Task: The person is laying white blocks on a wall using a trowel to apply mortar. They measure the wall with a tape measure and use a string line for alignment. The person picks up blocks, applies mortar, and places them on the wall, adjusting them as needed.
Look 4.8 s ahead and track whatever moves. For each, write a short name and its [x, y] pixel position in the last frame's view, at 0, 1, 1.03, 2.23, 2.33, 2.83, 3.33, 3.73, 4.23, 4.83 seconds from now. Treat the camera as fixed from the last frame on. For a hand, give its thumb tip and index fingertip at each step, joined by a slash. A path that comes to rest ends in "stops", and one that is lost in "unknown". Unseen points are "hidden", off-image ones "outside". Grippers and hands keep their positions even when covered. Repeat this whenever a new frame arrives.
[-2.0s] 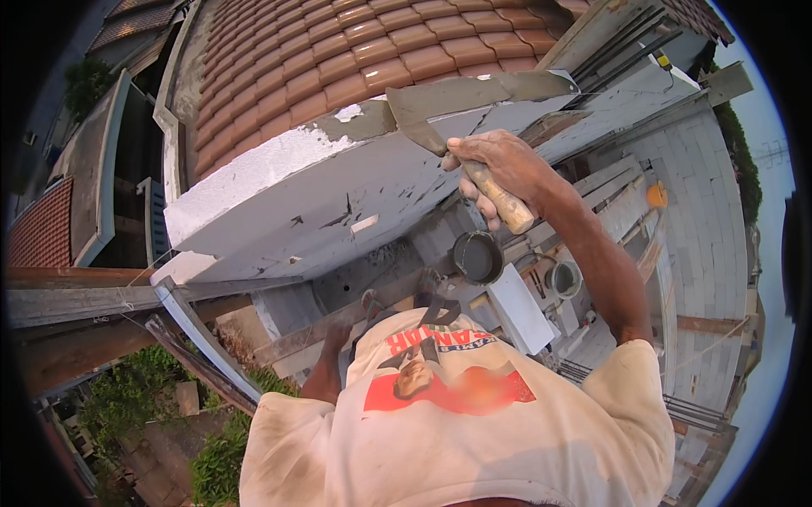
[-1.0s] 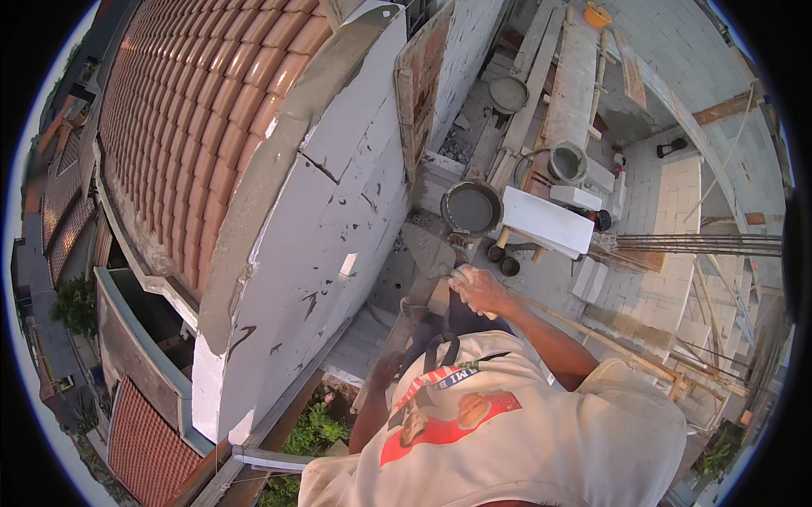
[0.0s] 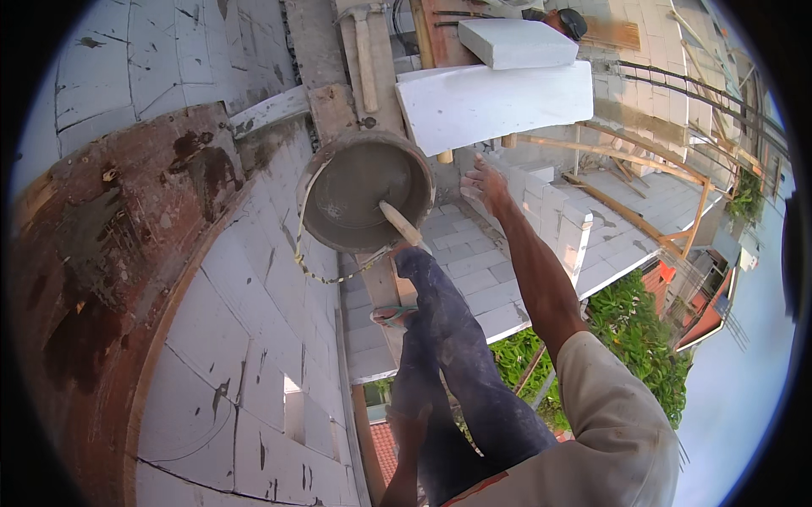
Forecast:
long white block: [495, 105] [524, 115] [525, 115] [530, 105] [530, 103] [522, 155] [550, 249] [550, 403] outside hidden
left hand: [432, 406]/[387, 406] [424, 404]/[380, 401] [424, 404]/[379, 400] [417, 402]/[374, 394] [414, 400]/[371, 391] [405, 402]/[364, 391] [408, 402]/[372, 390] [434, 419]/[390, 401] outside outside
right hand: [476, 155]/[470, 165] [492, 166]/[487, 166] [496, 168]/[491, 167] [495, 122]/[532, 136] [508, 115]/[538, 127] [498, 176]/[528, 182] [550, 268]/[572, 255] [581, 412]/[610, 378] unknown

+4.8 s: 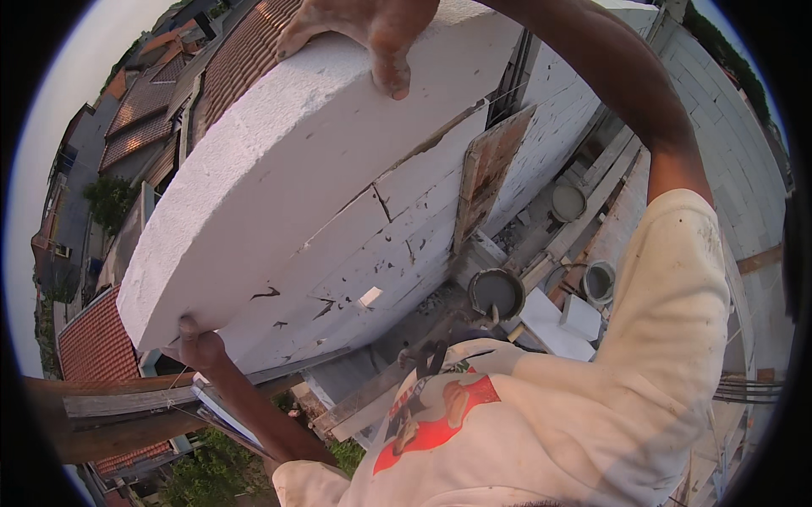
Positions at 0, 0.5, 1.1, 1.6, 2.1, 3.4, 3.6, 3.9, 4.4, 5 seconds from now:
long white block: [298, 158] [330, 159] [338, 155] [320, 157] [339, 149] [342, 132] [345, 140] [324, 138] [324, 138] hidden
left hand: [181, 318]/[180, 294] [223, 259]/[205, 244] [234, 239]/[214, 227] [267, 270]/[233, 244] [274, 272]/[250, 240] [272, 280]/[249, 249] [268, 284]/[242, 253] [268, 289]/[230, 276] [411, 394]/[395, 376] [412, 382]/[388, 360]
right hand: [401, 79]/[291, 54] [413, 73]/[337, 56] [423, 80]/[359, 61] [441, 76]/[370, 35] [458, 72]/[380, 33] [474, 223]/[484, 171] [499, 350]/[507, 334] [503, 420]/[509, 422] [481, 366]/[482, 371] [519, 284]/[522, 283]

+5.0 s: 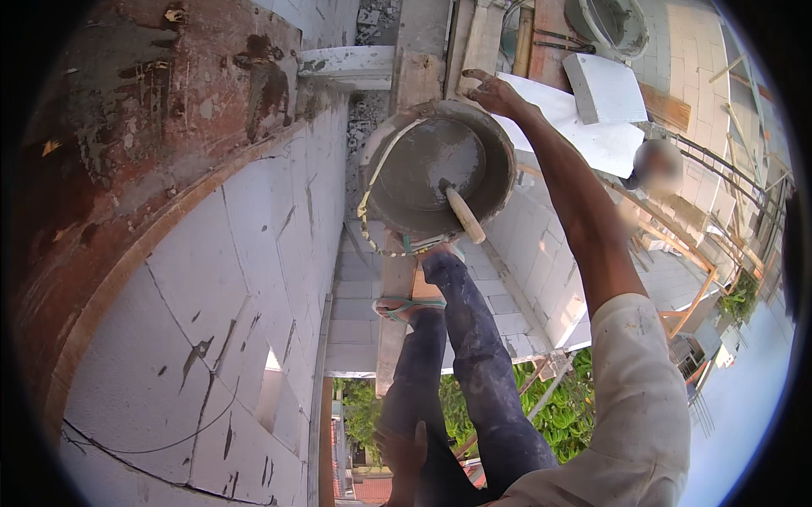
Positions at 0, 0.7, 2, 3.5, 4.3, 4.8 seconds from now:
wooden-handled claw hammer: [473, 53] [508, 16] hidden hidden hidden hidden
right hand: [464, 92]/[466, 79] [511, 41]/[522, 49] unknown

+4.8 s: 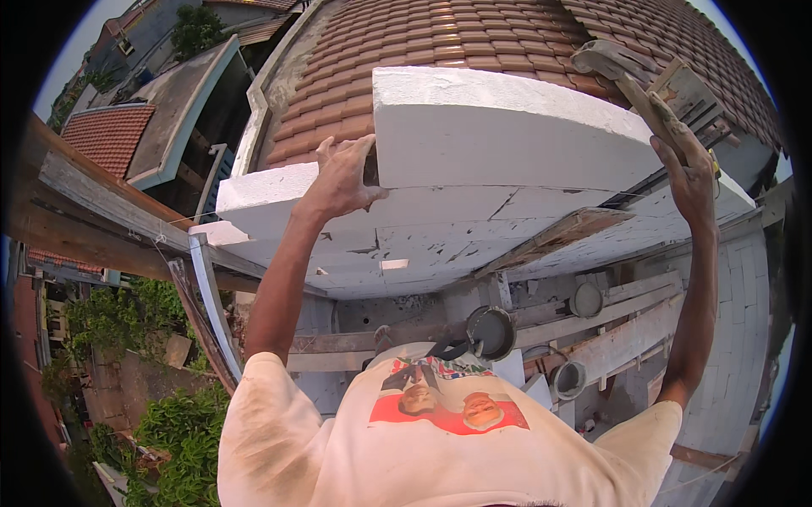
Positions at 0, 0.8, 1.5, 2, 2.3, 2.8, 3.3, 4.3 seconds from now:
wooden-handled claw hammer: [644, 101] [603, 116] [614, 112] stops
yellow and black tape measure: [714, 167] [714, 167] [714, 167] [715, 180] [617, 279] [434, 302] [542, 272] [449, 204]
left hand: [382, 198]/[377, 140] [398, 354]/[395, 339] [399, 371]/[399, 364] [421, 345]/[411, 346] [440, 318]/[438, 324] [422, 308]/[414, 298] [195, 202]/[197, 200] [218, 198]/[223, 195]
right hand: [657, 143]/[661, 116] [624, 146]/[620, 129] [723, 149]/[734, 150] [717, 182]/[716, 177] [632, 286]/[617, 266] [427, 321]/[433, 281] [560, 262]/[559, 230] [460, 216]/[438, 179]

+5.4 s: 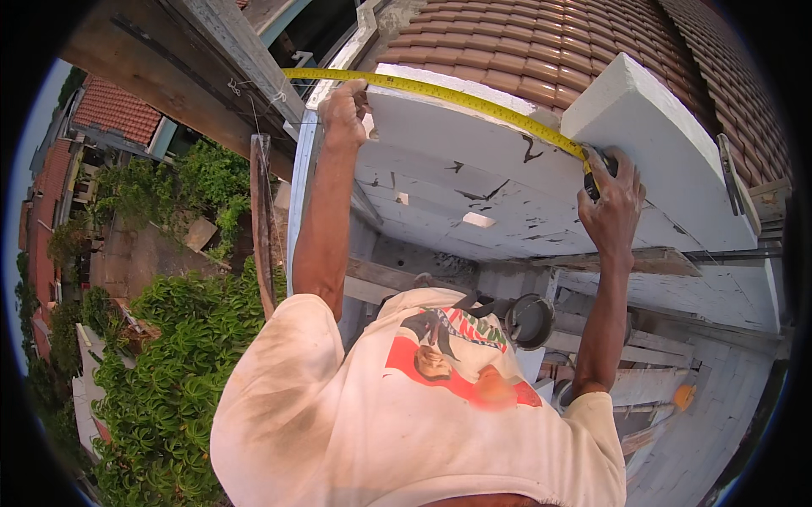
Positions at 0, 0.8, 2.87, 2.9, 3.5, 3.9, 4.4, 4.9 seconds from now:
yellow and black tape measure: [595, 174] [597, 176] [609, 185] [609, 185] [611, 185] stops
left hand: [364, 82]/[359, 81] [360, 87]/[359, 85] [347, 83]/[346, 83] [348, 83]/[346, 83] [351, 82]/[349, 82] [360, 84]/[356, 82] stops
right hand: [590, 191]/[589, 150] [593, 191]/[588, 150] [604, 201]/[610, 165] [604, 201]/[610, 165] [606, 199]/[610, 163] [610, 201]/[613, 162] stops

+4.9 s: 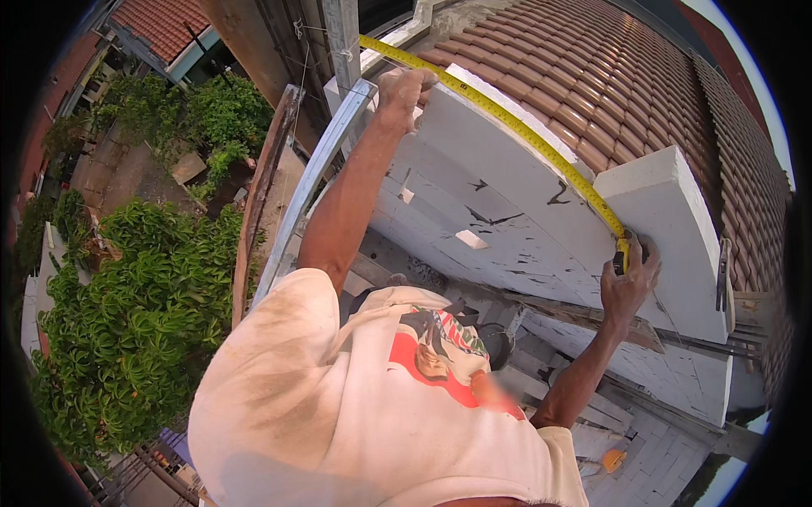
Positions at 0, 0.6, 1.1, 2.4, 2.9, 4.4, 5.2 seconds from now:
yellow and black tape measure: [624, 255] [625, 256] [627, 256] [627, 259] [624, 261] [467, 379] [675, 408]
left hand: [431, 76]/[427, 76] [421, 73]/[416, 71] [426, 73]/[419, 70] [449, 76]/[441, 78] [441, 75]/[436, 78] [411, 309]/[403, 297] [447, 307]/[437, 287]
right hand: [617, 266]/[632, 235] [610, 267]/[628, 238] [613, 267]/[630, 238] [625, 270]/[642, 242] [622, 270]/[639, 241] [469, 376]/[470, 368] [680, 411]/[681, 402]

